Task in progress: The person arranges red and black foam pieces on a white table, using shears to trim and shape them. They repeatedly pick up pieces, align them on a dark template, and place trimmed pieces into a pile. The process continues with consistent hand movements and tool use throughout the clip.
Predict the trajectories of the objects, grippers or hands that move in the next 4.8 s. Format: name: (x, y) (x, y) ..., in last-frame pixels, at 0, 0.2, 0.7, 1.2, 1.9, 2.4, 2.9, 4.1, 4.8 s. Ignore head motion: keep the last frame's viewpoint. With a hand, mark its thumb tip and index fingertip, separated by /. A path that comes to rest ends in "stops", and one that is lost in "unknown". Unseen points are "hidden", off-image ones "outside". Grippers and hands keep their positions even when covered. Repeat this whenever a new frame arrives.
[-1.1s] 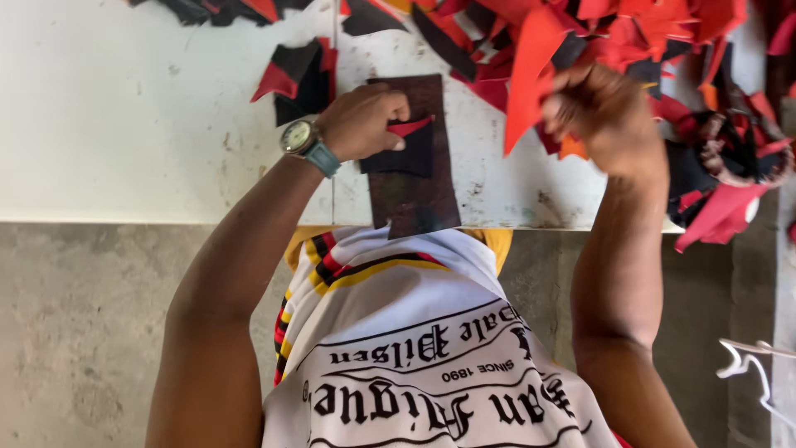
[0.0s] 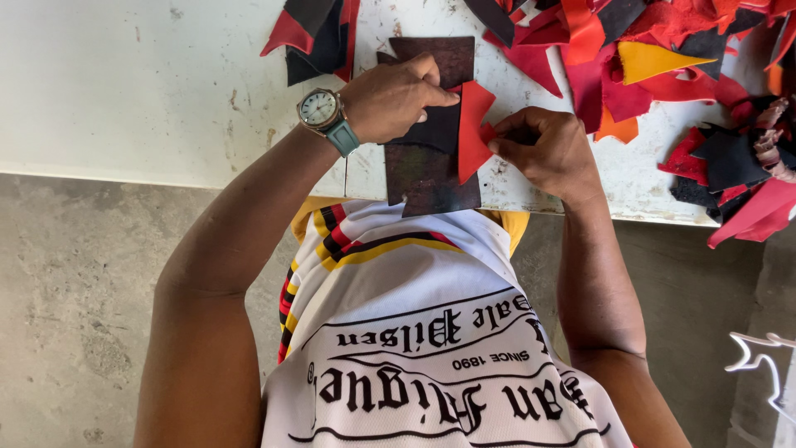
red-orange foam piece: (473, 128) (472, 128) (472, 128) (470, 131) (471, 124) (487, 93) (461, 88) hidden hidden
black foam panel with crimson strip: (432, 129) (431, 129) (431, 131) (427, 133) (424, 121) (448, 114) (440, 98) (290, 24) (296, 11)
left hand: (419, 110)/(451, 100) (419, 111)/(451, 100) (421, 107)/(458, 102) (419, 110)/(456, 105) (424, 116)/(445, 76) (446, 89)/(440, 73) (434, 71)/(424, 57) (323, 8)/outside outside
right hand: (493, 146)/(499, 133) (492, 145)/(498, 133) (487, 151)/(495, 128) (478, 197)/(456, 171) (473, 188)/(465, 164) (508, 120)/(507, 98) (480, 118)/(475, 99) (353, 83)/(334, 51) (413, 121)/(407, 108)

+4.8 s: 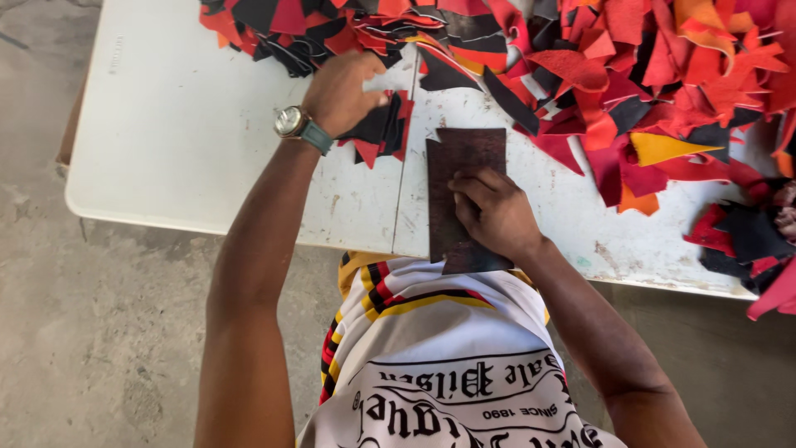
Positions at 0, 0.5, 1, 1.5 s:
red and yellow striped foam panel: (445, 52) (455, 58) (431, 72) (433, 75)
black and coral-red foam panel: (443, 75) (443, 75) (450, 125) (456, 172)
left hand: (388, 99)/(383, 68) (437, 28)/(443, 29) outside (445, 144)/(445, 132)
right hand: (455, 198)/(450, 188) (460, 209)/(455, 200) (457, 210)/(453, 201) (478, 248)/(476, 226)

